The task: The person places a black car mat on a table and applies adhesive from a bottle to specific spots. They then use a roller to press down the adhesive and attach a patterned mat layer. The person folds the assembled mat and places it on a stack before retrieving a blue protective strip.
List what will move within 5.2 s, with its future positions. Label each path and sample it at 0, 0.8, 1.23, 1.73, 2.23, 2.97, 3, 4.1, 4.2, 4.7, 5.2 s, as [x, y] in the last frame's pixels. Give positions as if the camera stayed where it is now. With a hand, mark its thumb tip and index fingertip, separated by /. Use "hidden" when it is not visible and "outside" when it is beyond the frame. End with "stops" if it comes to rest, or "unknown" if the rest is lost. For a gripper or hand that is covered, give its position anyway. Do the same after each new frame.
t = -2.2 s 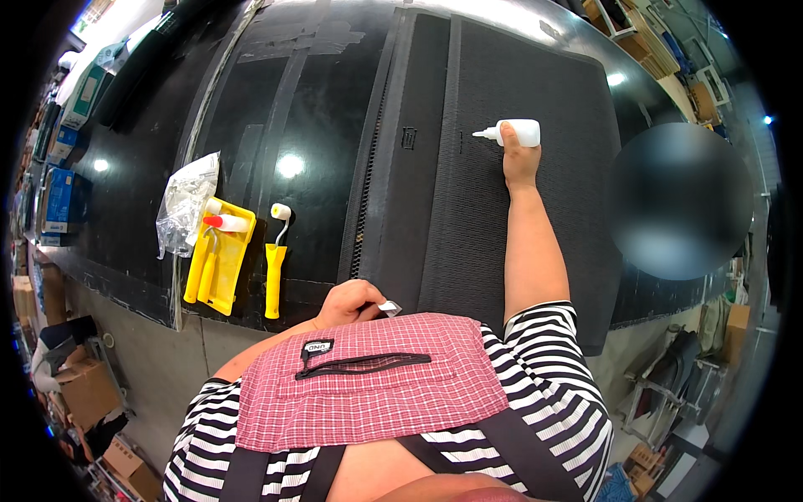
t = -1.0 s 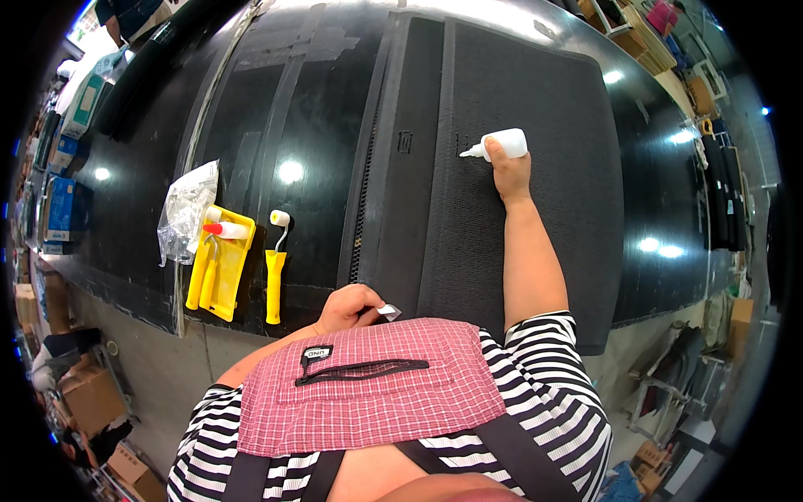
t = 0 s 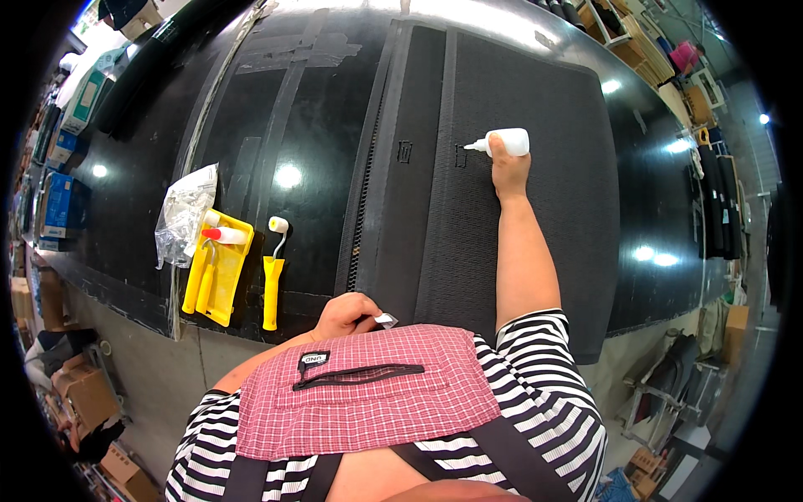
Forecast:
white glue bottle: [504, 143] [505, 147] [521, 153] [318, 163] stops
small white label: hidden hidden hidden hidden [305, 257] [403, 174] [403, 171] [407, 150] stops
small white label: [386, 320] [387, 320] [386, 321] [370, 323] [323, 286] [396, 274] [397, 277] [396, 278] [397, 278] [396, 257] [416, 256]
left hand: [377, 320]/[378, 316] [377, 320]/[378, 317] [379, 319]/[381, 316] [366, 315]/[363, 312] [315, 261]/[311, 269] [392, 271]/[388, 267] [395, 274]/[388, 271] [395, 277]/[388, 275] [395, 277]/[387, 275] [388, 253]/[383, 252] [407, 241]/[404, 237]
right hand: [495, 135]/[492, 138] [494, 140]/[492, 141] [521, 144]/[508, 144] [328, 153]/[315, 177] [335, 196]/[322, 220] [413, 168]/[416, 168] [412, 164]/[416, 163] [414, 143]/[417, 142] [413, 147]/[416, 143] [422, 225]/[423, 225] [419, 262]/[419, 249]

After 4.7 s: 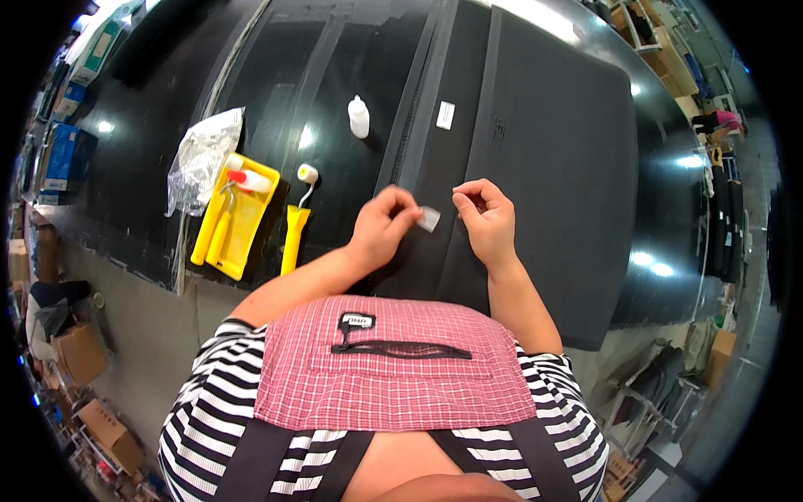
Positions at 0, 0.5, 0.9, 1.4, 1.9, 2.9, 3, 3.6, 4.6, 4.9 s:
small white label: [428, 218] [450, 217] [467, 203] [497, 137] [496, 130] stops
yellow-handled roller: [296, 223] [296, 223] [296, 223] [296, 223] [296, 223] [296, 223] [296, 223] [306, 215] [452, 156] [455, 146]
left hand: [419, 214]/[413, 213] [443, 203]/[439, 199] [457, 219]/[454, 216] [454, 238]/[454, 232] [456, 238]/[455, 231] [455, 236]/[454, 231] [447, 239]/[444, 235] [313, 262]/[301, 260] [417, 262]/[430, 240] [417, 262]/[431, 238]
right hand: [458, 189]/[458, 189] [453, 225]/[453, 213] [475, 191]/[475, 190] [505, 129]/[507, 130] [501, 121]/[504, 124] [522, 145]/[522, 146] [510, 178]/[512, 180] [406, 273]/[405, 271] [448, 172]/[457, 148] [452, 158]/[459, 138]

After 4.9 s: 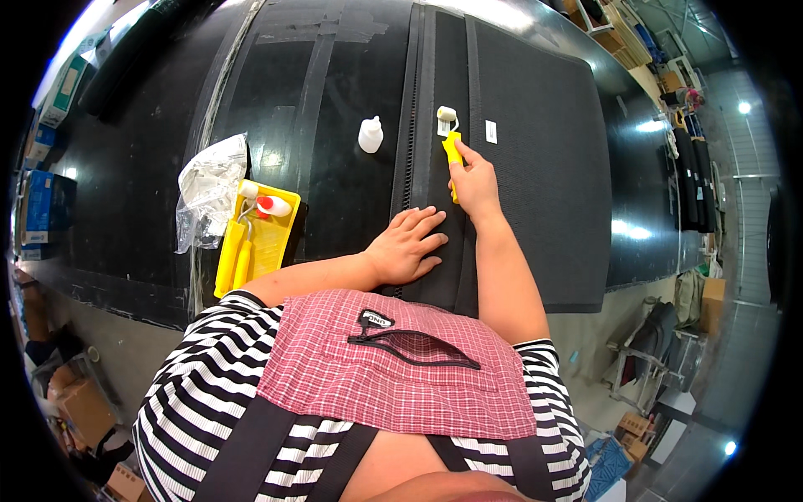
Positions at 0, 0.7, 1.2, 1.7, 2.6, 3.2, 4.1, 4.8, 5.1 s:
yellow-handled roller: [453, 152] [455, 167] [483, 182] [504, 168] [503, 154] [504, 178] [503, 184] [457, 166] [455, 171]
right hand: [454, 163]/[455, 145] [458, 182]/[458, 161] [488, 200]/[490, 175] [506, 180]/[506, 161] [506, 162]/[505, 145] [507, 190]/[506, 170] [508, 198]/[508, 176] [459, 177]/[462, 153] [458, 183]/[460, 160]

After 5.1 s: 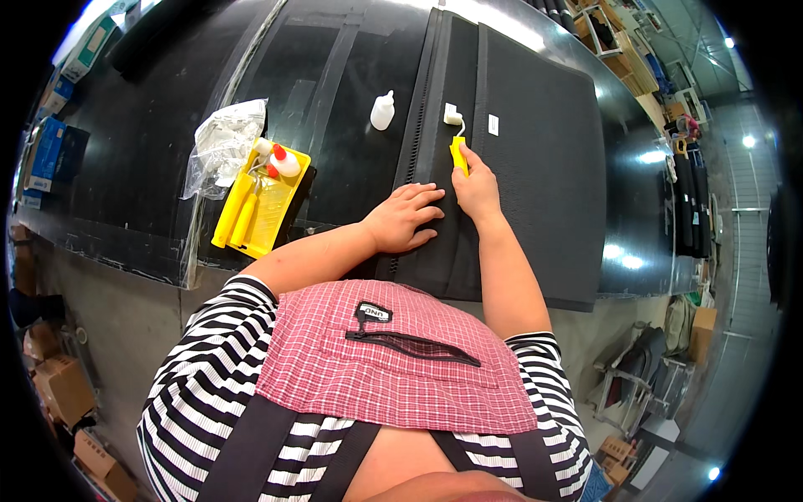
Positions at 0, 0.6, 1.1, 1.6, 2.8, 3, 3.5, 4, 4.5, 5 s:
small white label: [449, 112] [449, 112] [449, 112] [449, 112] [444, 110] [444, 111] [439, 117] stops
yellow-handled roller: [458, 154] [455, 153] [447, 175] [335, 177] stops
stack of black car mats: [508, 162] [508, 162] [508, 162] [508, 162] [515, 165] [517, 165] [523, 152] stops
right hand: [460, 168]/[463, 148] [456, 166]/[458, 150] [454, 190]/[456, 165] [328, 203]/[345, 179] [587, 230]/[579, 231] [582, 232]/[577, 232] [583, 241]/[581, 240] stops

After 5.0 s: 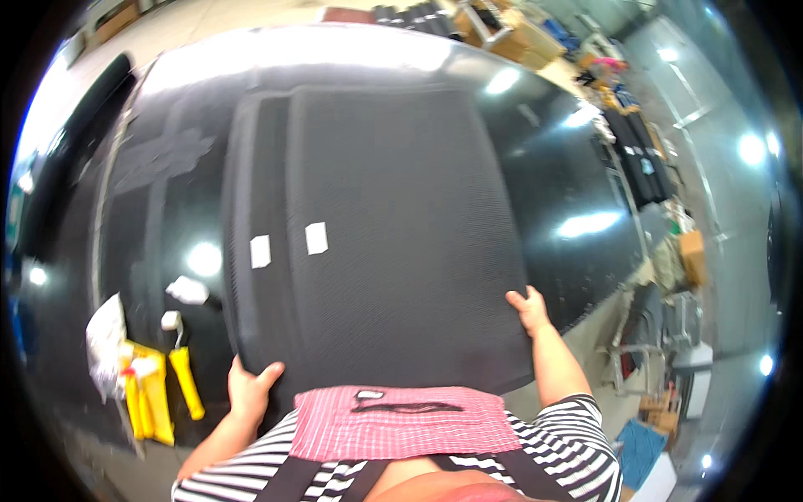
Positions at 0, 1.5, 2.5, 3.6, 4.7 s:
small white label: [260, 251] [274, 53] [299, 56] hidden [314, 224]
small white label: [316, 237] [310, 53] [336, 50] hidden [376, 200]
stack of black car mats: [376, 235] [353, 92] [374, 86] [382, 129] [382, 129]
left hand: [280, 367]/[260, 345] [251, 98]/[219, 87] [323, 180]/[323, 140] [433, 409]/[453, 398] [468, 473]/[476, 461]
right hand: [507, 292]/[514, 285] [453, 92]/[470, 87] [426, 166]/[427, 139] [432, 468]/[440, 458] [480, 500]/[482, 497]

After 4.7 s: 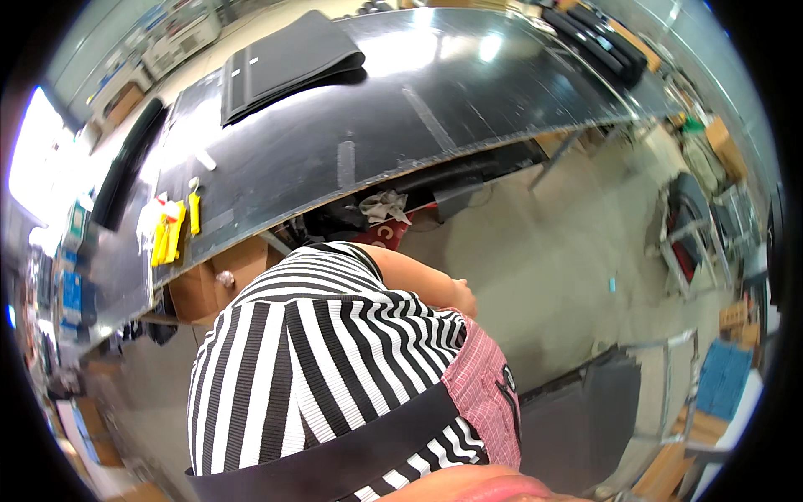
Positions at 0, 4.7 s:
stack of black car mats: [289, 65] [261, 67]
right hand: [512, 406]/[516, 406] [287, 60]/[286, 68]

